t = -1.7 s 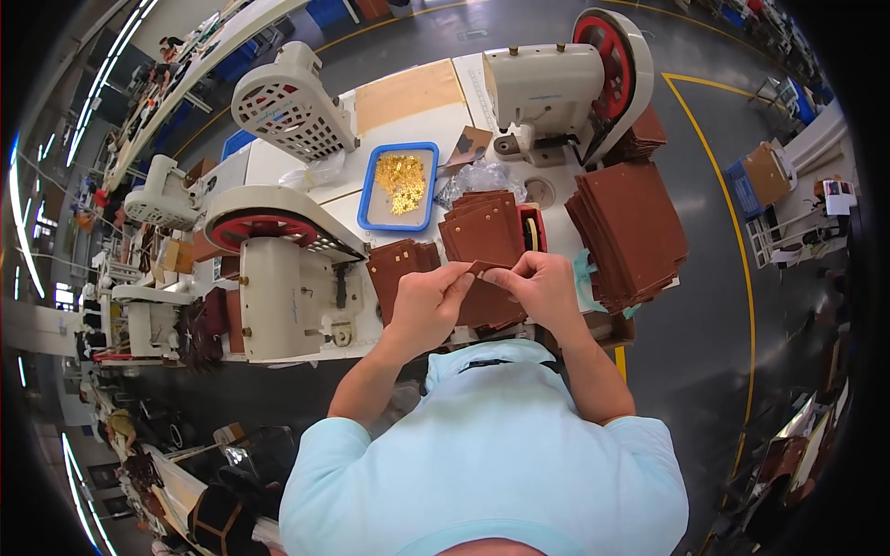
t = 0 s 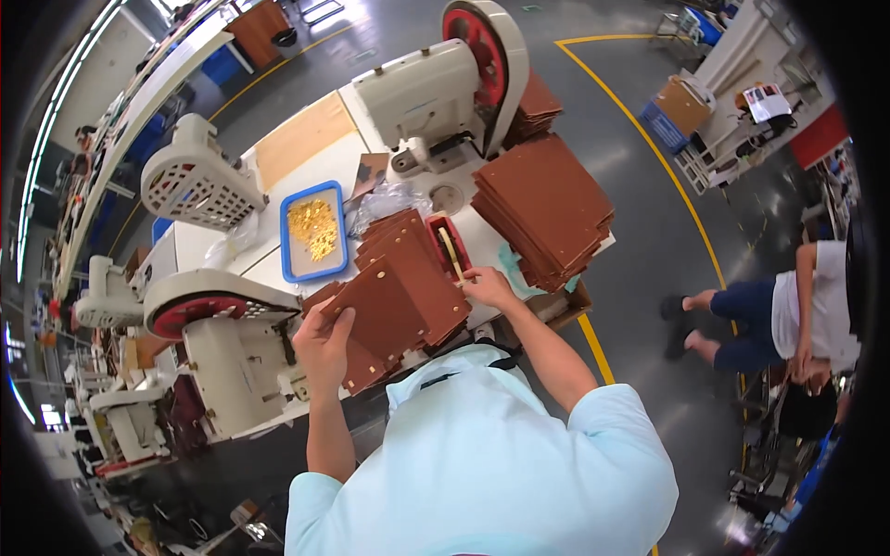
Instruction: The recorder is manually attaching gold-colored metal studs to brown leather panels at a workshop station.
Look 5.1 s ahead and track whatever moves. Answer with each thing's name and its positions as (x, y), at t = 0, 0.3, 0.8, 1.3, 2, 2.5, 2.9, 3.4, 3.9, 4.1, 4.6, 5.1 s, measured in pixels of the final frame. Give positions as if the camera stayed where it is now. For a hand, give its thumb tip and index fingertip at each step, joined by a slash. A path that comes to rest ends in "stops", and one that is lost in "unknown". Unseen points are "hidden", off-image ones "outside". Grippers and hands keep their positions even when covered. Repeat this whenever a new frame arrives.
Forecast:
brown leather panel with gold studs: (373, 320) (369, 325) (376, 318) (390, 309) (395, 291) (397, 289) (402, 302) (371, 306) (375, 317) (377, 318) (377, 316) (387, 304)
yellow tape roll: (448, 246) (442, 247) (444, 250) (425, 252) (425, 252) (425, 252) (425, 252) (425, 252) (432, 251) (434, 249) (443, 247) (446, 247)
left hand: (347, 312)/(343, 299) (345, 316)/(342, 304) (346, 303)/(343, 293) (350, 299)/(362, 301) (375, 306)/(386, 298) (377, 307)/(384, 293) (363, 311)/(381, 305) (338, 306)/(342, 300) (349, 318)/(354, 303) (358, 316)/(359, 305) (357, 310)/(358, 301) (369, 298)/(367, 290)
right hand: (463, 287)/(464, 278) (461, 280)/(458, 285) (467, 288)/(469, 294) (477, 262)/(475, 264) (390, 305)/(393, 306) (390, 303)/(393, 306) (398, 304)/(419, 302) (472, 288)/(471, 274) (470, 280)/(474, 275) (469, 273)/(471, 276) (474, 281)/(479, 285) (476, 283)/(479, 290)

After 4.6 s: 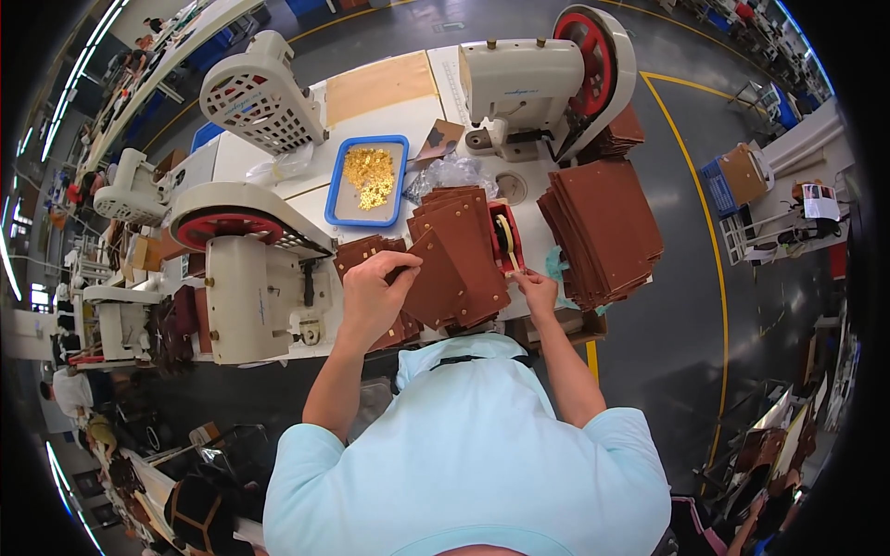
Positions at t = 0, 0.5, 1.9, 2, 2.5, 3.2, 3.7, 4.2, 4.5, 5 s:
brown leather panel with gold studs: (431, 281) (447, 272) (466, 291) (466, 291) (465, 292) (467, 293) (467, 293) (459, 280) (462, 292) (463, 312)
left hand: (413, 269)/(416, 260) (431, 261)/(432, 252) (453, 275)/(457, 262) (455, 275)/(459, 262) (454, 275)/(459, 263) (454, 274)/(461, 261) (454, 275)/(460, 262) (400, 258)/(412, 248) (408, 275)/(410, 266) (475, 304)/(468, 290)
right hand: (516, 275)/(518, 281) (516, 278)/(517, 285) (472, 267)/(471, 266) (471, 267)/(471, 266) (475, 269)/(472, 270) (476, 268)/(475, 271) (476, 262)/(480, 264) (522, 264)/(521, 256) (526, 268)/(529, 255) (497, 259)/(495, 256)

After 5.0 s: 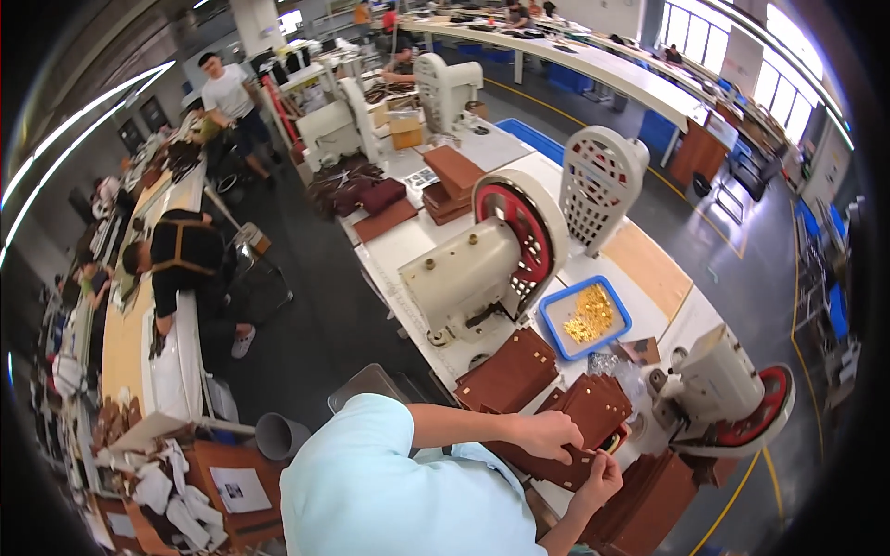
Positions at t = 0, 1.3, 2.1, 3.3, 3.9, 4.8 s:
brown leather panel with gold studs: (553, 459) (558, 441) (557, 428) (569, 433) (592, 444) (508, 366)
left hand: (567, 463)/(571, 451) (567, 428)/(569, 417) (565, 415)/(568, 408) (570, 411)/(576, 404) (587, 427)/(585, 431) (521, 315)/(524, 316)
right hand: (599, 455)/(599, 452) (587, 469)/(579, 471) (573, 476)/(565, 480) (569, 479)/(566, 482) (589, 448)/(588, 448) (583, 479)/(579, 479)

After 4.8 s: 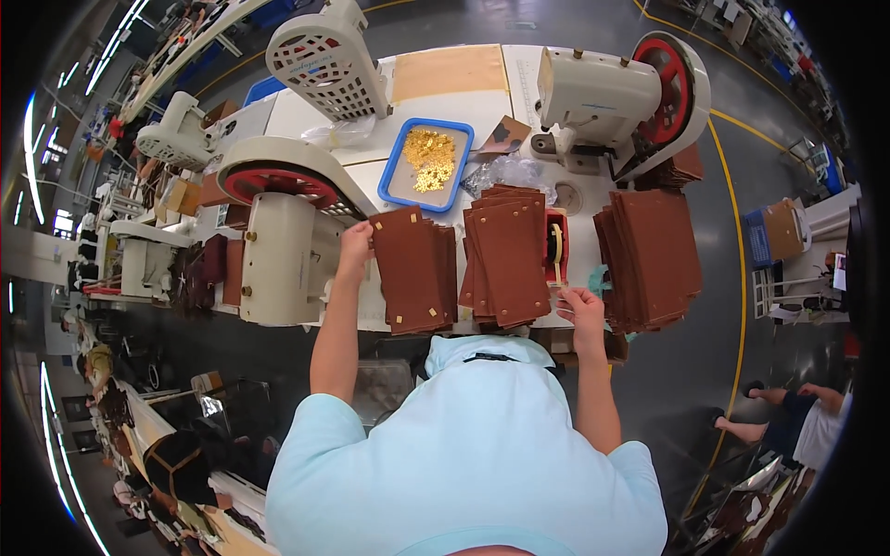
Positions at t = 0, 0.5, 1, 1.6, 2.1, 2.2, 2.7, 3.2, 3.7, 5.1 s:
brown leather panel with gold studs: (407, 270) (415, 253) stops
brown leather panel with gold studs: (509, 264) (509, 264) (520, 261) (530, 264) (525, 296) (535, 299) (566, 285) (553, 269) (550, 272) (525, 270)
left hand: (373, 224)/(379, 221) (486, 257)/(473, 240) (480, 257)/(464, 227) (472, 245)/(470, 232) (464, 209)/(471, 207) (462, 216)/(467, 210) (512, 262)/(515, 248) (506, 264)/(508, 252) (498, 254)/(501, 244) (471, 254)/(472, 239)
right hand: (566, 289)/(564, 291) (533, 289)/(535, 295) (523, 274)/(526, 277) (524, 246)/(524, 252) (475, 283)/(477, 286) (484, 286)/(490, 285) (526, 277)/(528, 275) (523, 267)/(524, 268) (532, 260)/(539, 273) (551, 288)/(549, 293)

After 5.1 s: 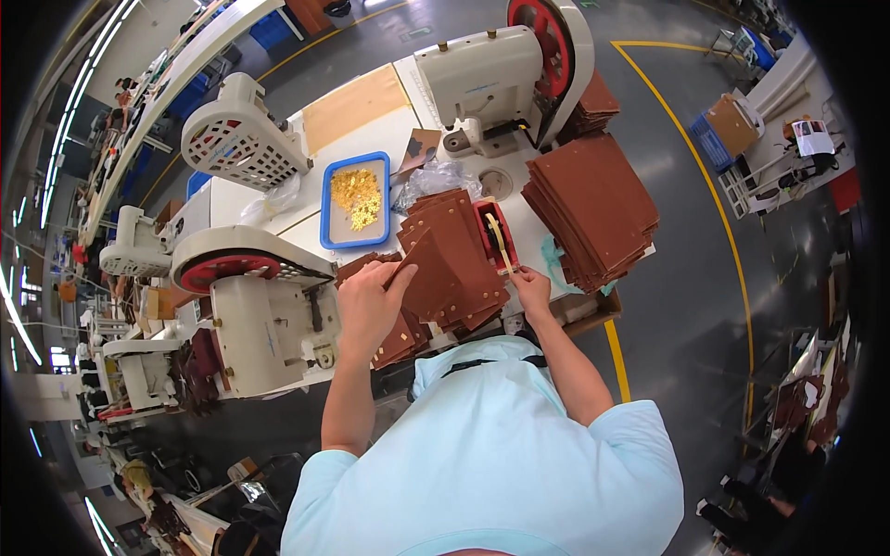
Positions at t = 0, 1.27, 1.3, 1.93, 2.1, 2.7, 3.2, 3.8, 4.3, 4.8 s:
brown leather panel with gold studs: (426, 279) (446, 300) (445, 300) (449, 302) (449, 294) (452, 322) (436, 313) (437, 307) stops
left hand: (405, 275)/(401, 260) (435, 287)/(439, 268) (435, 287)/(440, 268) (420, 288)/(428, 273) (399, 281)/(407, 265) (446, 325)/(441, 310) (419, 300)/(414, 301) (420, 296)/(416, 295) (425, 293)/(421, 291) (425, 286)/(424, 280)
right hand: (512, 274)/(512, 280) (454, 279)/(453, 283) (453, 279)/(452, 283) (469, 264)/(477, 255) (511, 248)/(523, 225) (458, 298)/(454, 292) (509, 266)/(512, 264) (510, 276)/(510, 280) stops

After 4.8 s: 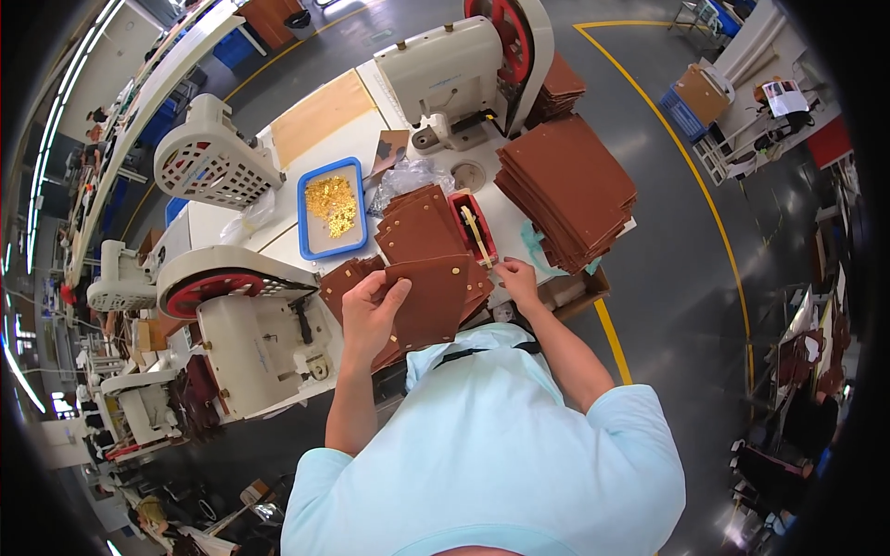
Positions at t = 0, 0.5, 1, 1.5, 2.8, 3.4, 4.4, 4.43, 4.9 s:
brown leather panel with gold studs: (424, 300) (423, 294) (436, 286) (419, 275) (439, 277) (442, 277) (411, 288) (408, 284) (423, 295)
left hand: (408, 284)/(406, 278) (393, 268)/(395, 270) (403, 255)/(399, 265) (373, 253)/(380, 258) (416, 294)/(420, 280) (418, 295)/(423, 281) (391, 285)/(375, 265) (391, 285)/(372, 262) (411, 281)/(409, 255)
right hand: (499, 266)/(499, 268) (477, 265)/(480, 268) (488, 263)/(489, 263) (486, 232)/(480, 235) (433, 291)/(429, 294) (432, 290)/(430, 293) (488, 255)/(488, 261) (489, 255)/(488, 261) (495, 264)/(494, 271)

